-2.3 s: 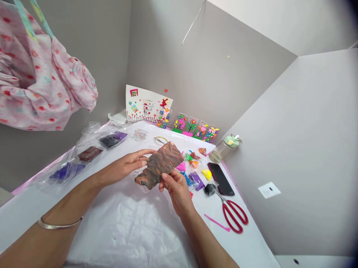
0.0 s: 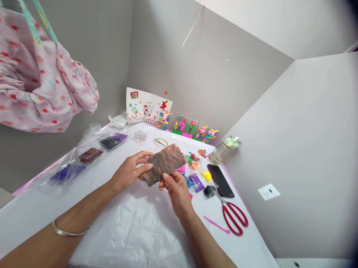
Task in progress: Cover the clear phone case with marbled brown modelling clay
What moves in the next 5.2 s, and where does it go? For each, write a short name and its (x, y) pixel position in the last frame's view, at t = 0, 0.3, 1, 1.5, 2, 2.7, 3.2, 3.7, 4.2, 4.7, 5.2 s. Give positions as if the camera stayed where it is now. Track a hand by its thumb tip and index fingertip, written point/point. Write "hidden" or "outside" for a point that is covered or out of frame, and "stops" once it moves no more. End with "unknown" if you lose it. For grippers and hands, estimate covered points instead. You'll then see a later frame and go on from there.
phone case covered with marbled brown clay: (162, 165) (165, 163) (174, 166) (172, 166) (172, 165) (170, 165) (168, 166) (166, 166) (169, 164) (168, 166) (166, 166)
left hand: (155, 164)/(155, 158) (154, 159)/(155, 153) (157, 169)/(154, 168) (154, 164)/(151, 173) (154, 166)/(153, 166) (152, 171)/(156, 163) (156, 170)/(154, 170) (155, 167)/(153, 172) (150, 162)/(148, 168) (151, 164)/(147, 170) (150, 165)/(150, 172)
right hand: (164, 174)/(165, 177) (167, 172)/(167, 174) (162, 174)/(159, 174) (162, 176)/(158, 178) (161, 175)/(158, 179) (161, 176)/(158, 182) (158, 177)/(155, 183) (158, 178)/(155, 185) (163, 174)/(161, 183) (160, 177)/(158, 186) (160, 179)/(158, 190)

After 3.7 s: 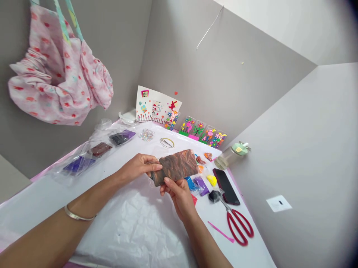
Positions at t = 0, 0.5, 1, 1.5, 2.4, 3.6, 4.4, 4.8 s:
left hand: (163, 166)/(160, 171) (159, 161)/(156, 167) (159, 164)/(155, 169) (158, 164)/(158, 171) (158, 166)/(157, 169) (162, 164)/(156, 171) (156, 151)/(158, 169) (161, 158)/(156, 167)
right hand: (165, 178)/(161, 185) (171, 174)/(168, 183) (168, 177)/(165, 186) (167, 179)/(164, 189) (165, 179)/(163, 192) stops

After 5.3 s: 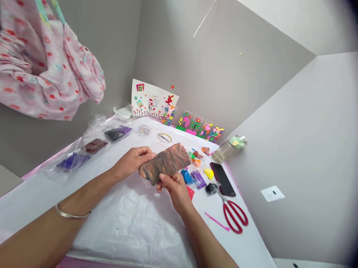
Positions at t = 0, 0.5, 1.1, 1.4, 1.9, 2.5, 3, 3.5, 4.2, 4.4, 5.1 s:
phone case covered with marbled brown clay: (165, 164) (169, 162) (174, 159) (173, 159) (175, 159) (178, 158) (178, 159) (177, 158) (177, 158) (179, 158) (182, 158)
left hand: (158, 154)/(153, 163) (157, 157)/(157, 162) (157, 157)/(156, 164) (154, 155)/(154, 166) (154, 158)/(154, 166) (157, 159)/(158, 162) (157, 154)/(159, 163) (160, 163)/(156, 162) (161, 168)/(161, 171) (163, 164)/(165, 172) (164, 163)/(169, 167)
right hand: (160, 174)/(158, 185) (163, 172)/(162, 182) (168, 169)/(165, 178) (168, 169)/(165, 179) (168, 169)/(165, 179) (170, 167)/(167, 175) (173, 166)/(172, 174) (173, 166)/(172, 175) (173, 166)/(170, 172) stops

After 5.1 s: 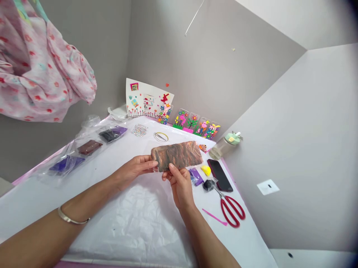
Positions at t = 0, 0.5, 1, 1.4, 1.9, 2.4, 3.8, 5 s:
left hand: (159, 161)/(164, 166) (158, 167)/(165, 169) (159, 162)/(165, 167) (159, 163)/(166, 172) (159, 167)/(165, 169) (161, 165)/(165, 167) (161, 171)/(158, 172) (162, 171)/(160, 170)
right hand: (170, 164)/(167, 169) (169, 164)/(168, 170) (169, 164)/(166, 169) (169, 165)/(166, 170) (167, 167)/(161, 177) (172, 163)/(169, 167) (172, 162)/(170, 166) (171, 163)/(167, 169)

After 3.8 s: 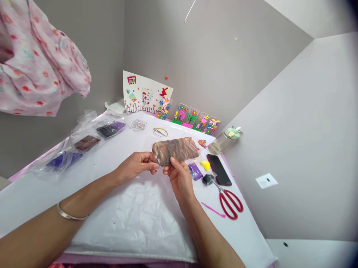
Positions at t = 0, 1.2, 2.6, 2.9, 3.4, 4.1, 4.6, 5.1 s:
left hand: (160, 166)/(157, 167) (162, 166)/(159, 165) (163, 166)/(163, 164) (162, 166)/(161, 166) (163, 168)/(164, 166) (158, 155)/(156, 164) (157, 157)/(157, 162) (156, 165)/(153, 164)

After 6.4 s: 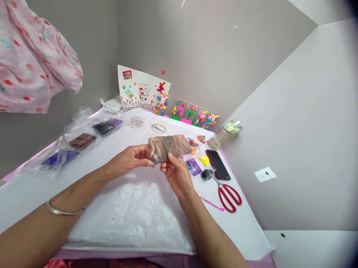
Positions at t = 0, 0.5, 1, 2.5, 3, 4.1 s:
left hand: (156, 164)/(154, 161) (157, 165)/(158, 158) (156, 165)/(163, 159) (150, 158)/(160, 162) (157, 164)/(161, 157) (153, 155)/(153, 162)
right hand: (168, 154)/(166, 158) (168, 154)/(165, 156) (168, 154)/(165, 156) (167, 155)/(164, 166) (170, 153)/(167, 158) (168, 155)/(167, 166)

